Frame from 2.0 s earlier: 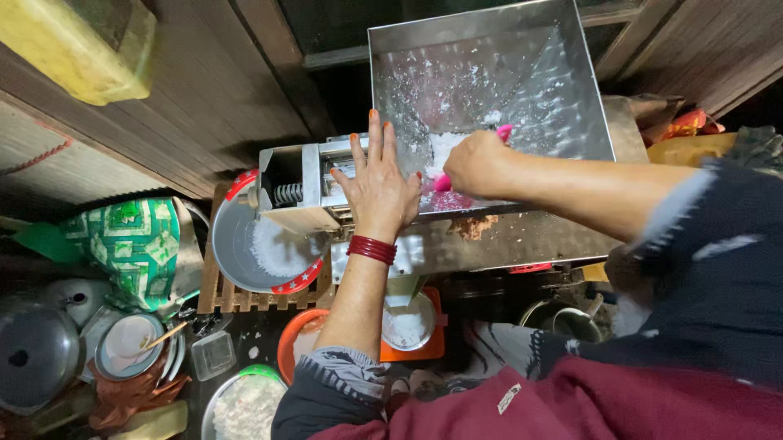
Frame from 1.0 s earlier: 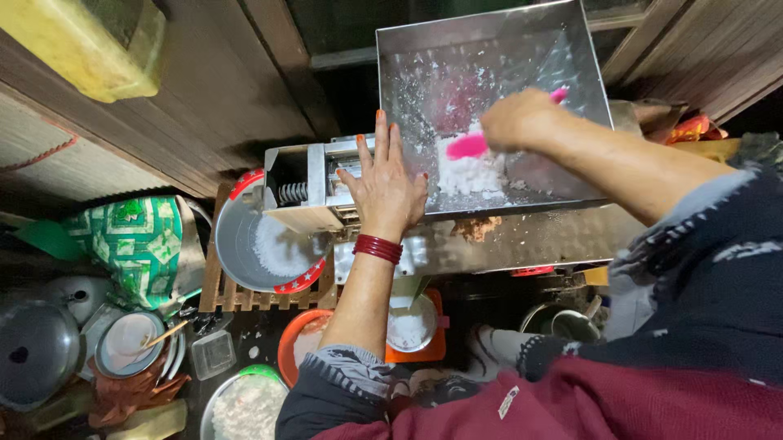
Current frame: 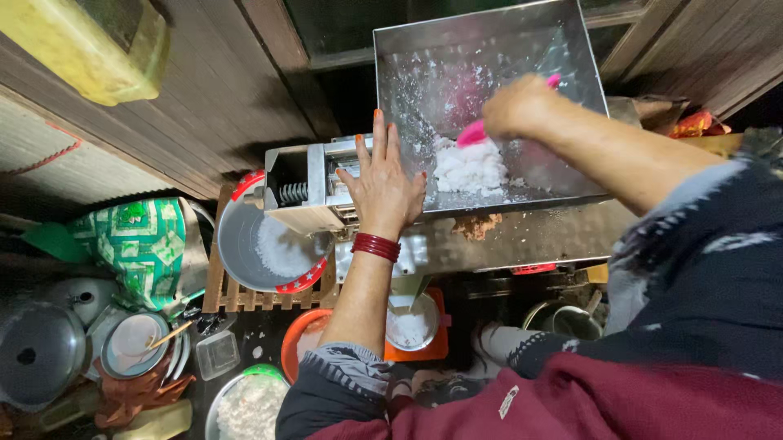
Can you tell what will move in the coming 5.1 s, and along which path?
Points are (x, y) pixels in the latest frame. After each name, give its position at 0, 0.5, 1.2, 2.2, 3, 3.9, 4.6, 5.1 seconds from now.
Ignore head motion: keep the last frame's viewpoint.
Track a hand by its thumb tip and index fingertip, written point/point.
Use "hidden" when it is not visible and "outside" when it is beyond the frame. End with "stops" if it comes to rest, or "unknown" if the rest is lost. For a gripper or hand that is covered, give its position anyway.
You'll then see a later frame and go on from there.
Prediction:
pink plastic spoon: (477, 131) (466, 148) (472, 144) (476, 138) (464, 129) (489, 145) (500, 116) (489, 122)
right hand: (497, 130)/(505, 129) (481, 152)/(488, 150) (499, 136)/(502, 135) (493, 136)/(506, 131) (485, 139)/(487, 139) (491, 177)/(510, 159) (520, 143)/(517, 138) unknown

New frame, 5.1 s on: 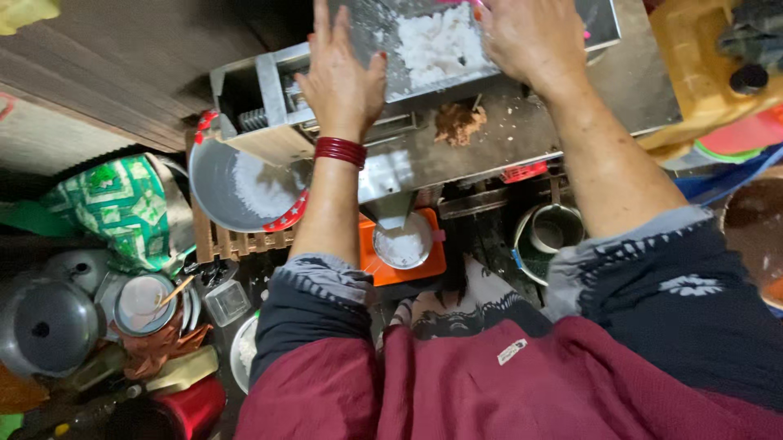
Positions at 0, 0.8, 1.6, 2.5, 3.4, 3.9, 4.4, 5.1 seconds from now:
pink plastic spoon: outside outside (483, 10) (456, 14) (445, 18) (440, 29) (447, 24) (438, 37)

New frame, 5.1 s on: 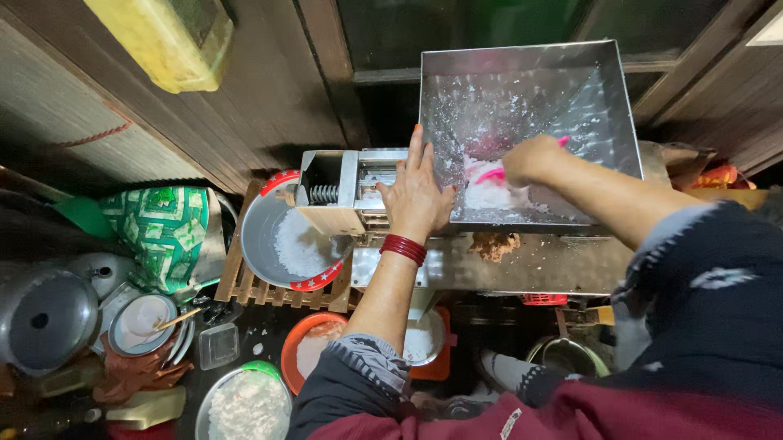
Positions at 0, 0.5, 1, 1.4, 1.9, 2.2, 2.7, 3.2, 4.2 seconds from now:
pink plastic spoon: (497, 174) (504, 183) (490, 179) (490, 175) (505, 188) (484, 169) (497, 200) (494, 173) (523, 143)
right hand: (515, 174)/(521, 172) (516, 181)/(526, 178) (506, 181)/(512, 173) (508, 179)/(512, 178) (513, 174)/(519, 174) (502, 171)/(514, 170) (514, 186)/(515, 184) (506, 171)/(518, 168) (541, 177)/(537, 146)

